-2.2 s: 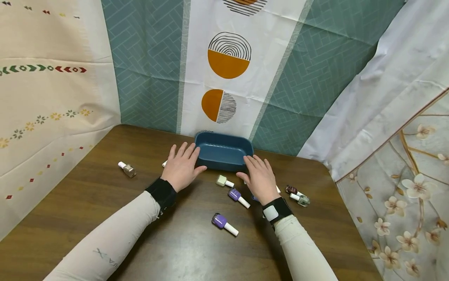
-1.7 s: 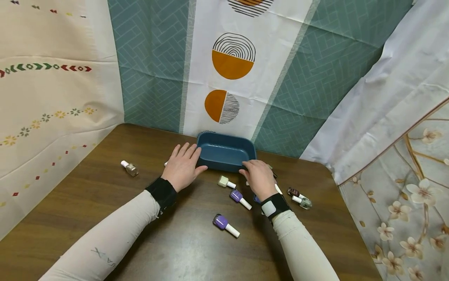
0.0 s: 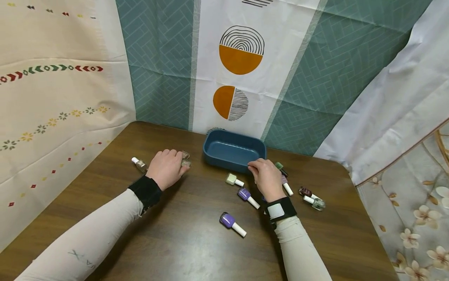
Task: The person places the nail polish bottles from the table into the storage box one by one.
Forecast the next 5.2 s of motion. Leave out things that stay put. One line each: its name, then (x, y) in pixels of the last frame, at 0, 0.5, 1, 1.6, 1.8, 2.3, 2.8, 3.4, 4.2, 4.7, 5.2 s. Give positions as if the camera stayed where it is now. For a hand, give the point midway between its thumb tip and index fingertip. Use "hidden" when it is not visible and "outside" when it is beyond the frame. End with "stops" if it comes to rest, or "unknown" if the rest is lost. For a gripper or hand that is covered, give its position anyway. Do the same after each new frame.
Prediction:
gold glitter nail polish bottle with white cap: (186, 164) (186, 164) (186, 166) (186, 169) (188, 167) (196, 158) (209, 151) (220, 152) (220, 157) stops
left hand: (181, 163) (180, 172) (178, 173) (176, 173) (177, 171) (184, 163) (198, 155) (211, 153) (211, 157) stops

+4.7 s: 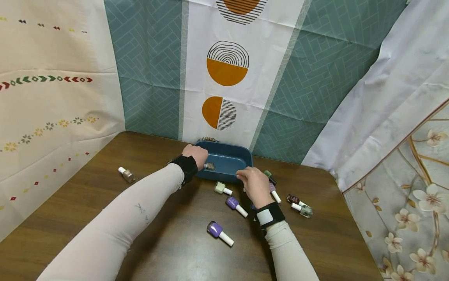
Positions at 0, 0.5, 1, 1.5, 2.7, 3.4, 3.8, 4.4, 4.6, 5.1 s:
left hand: (199, 165) (198, 165) (199, 167) (198, 167) (204, 151) (189, 154) (177, 157) (165, 168) (163, 170) (162, 173)

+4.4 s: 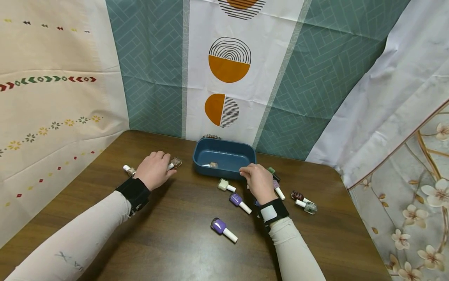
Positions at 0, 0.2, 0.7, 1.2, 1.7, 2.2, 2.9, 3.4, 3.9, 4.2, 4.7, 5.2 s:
rose-brown glitter nail polish bottle with white cap: (175, 163) (175, 163) (175, 163) (174, 163) (175, 163) (175, 163) (175, 163) (175, 163) (177, 159) (179, 155) (185, 150) (194, 150)
left hand: (168, 166) (167, 168) (166, 170) (165, 171) (166, 169) (166, 169) (166, 169) (164, 170) (167, 164) (168, 161) (175, 157) (183, 155)

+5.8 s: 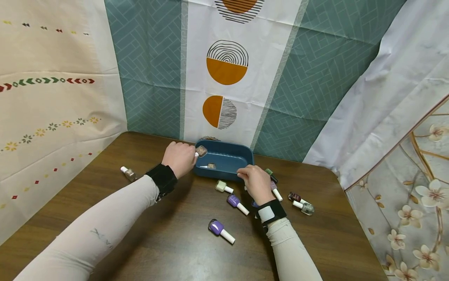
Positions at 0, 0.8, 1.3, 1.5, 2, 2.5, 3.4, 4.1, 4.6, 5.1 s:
rose-brown glitter nail polish bottle with white cap: (200, 151) (203, 153) (204, 155) (206, 156) (205, 157) (206, 159) (207, 161) (208, 162) hidden hidden
left hand: (189, 156) (194, 158) (195, 159) (197, 159) (197, 159) (197, 161) (198, 162) (201, 164) (201, 164) (199, 161)

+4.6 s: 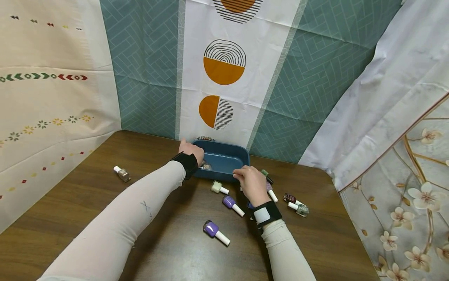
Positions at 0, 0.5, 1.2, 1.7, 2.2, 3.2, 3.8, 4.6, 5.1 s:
left hand: (197, 165) (195, 161) (195, 154) (192, 147) (186, 150) (166, 158) (149, 157) (127, 163) (119, 168)

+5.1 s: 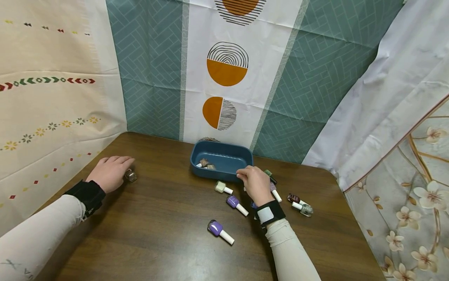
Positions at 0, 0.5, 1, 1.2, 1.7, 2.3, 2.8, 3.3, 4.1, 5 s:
champagne glitter nail polish bottle with white cap: (130, 174) (130, 174) (132, 174) (135, 174) (139, 175) (146, 174) (158, 171) (167, 168) (183, 163) (198, 160)
left hand: (125, 168) (123, 171) (123, 174) (126, 177) (129, 180) (136, 179) (147, 175) (158, 173) (174, 169) (188, 163)

